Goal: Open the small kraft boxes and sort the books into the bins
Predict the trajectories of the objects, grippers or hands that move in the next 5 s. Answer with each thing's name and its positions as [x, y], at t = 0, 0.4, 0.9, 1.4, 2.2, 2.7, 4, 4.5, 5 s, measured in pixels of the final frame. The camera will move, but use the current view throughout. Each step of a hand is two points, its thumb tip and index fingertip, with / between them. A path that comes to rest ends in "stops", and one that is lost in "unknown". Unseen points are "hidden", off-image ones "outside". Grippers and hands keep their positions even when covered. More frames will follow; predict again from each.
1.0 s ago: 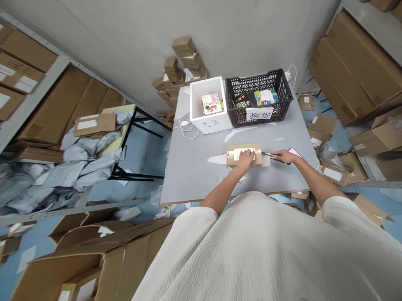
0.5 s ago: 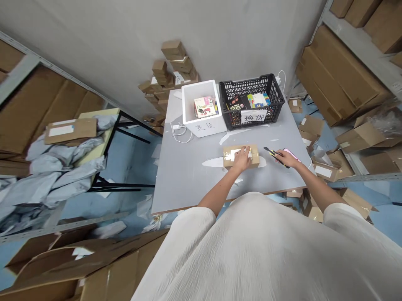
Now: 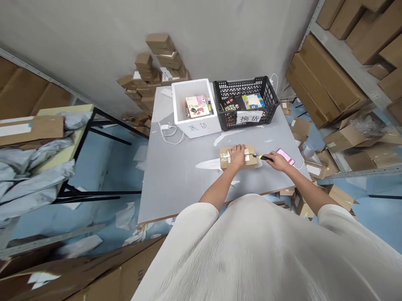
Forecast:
yellow and black utility knife: [267, 159] [264, 157] [271, 149] [258, 148] [252, 157] [257, 152] [262, 156] [260, 156] [267, 165]
left hand: [244, 155]/[245, 146] [245, 155]/[245, 144] [244, 154]/[244, 146] [239, 163]/[238, 154] [236, 159]/[234, 151] [252, 164]/[243, 150] [246, 170]/[248, 160] stops
right hand: [267, 160]/[263, 155] [264, 160]/[261, 154] [270, 153]/[268, 148] [259, 151]/[257, 147] [251, 160]/[251, 158] [256, 156]/[257, 155] [265, 158]/[263, 158] [261, 160]/[263, 160] [263, 166]/[267, 167]

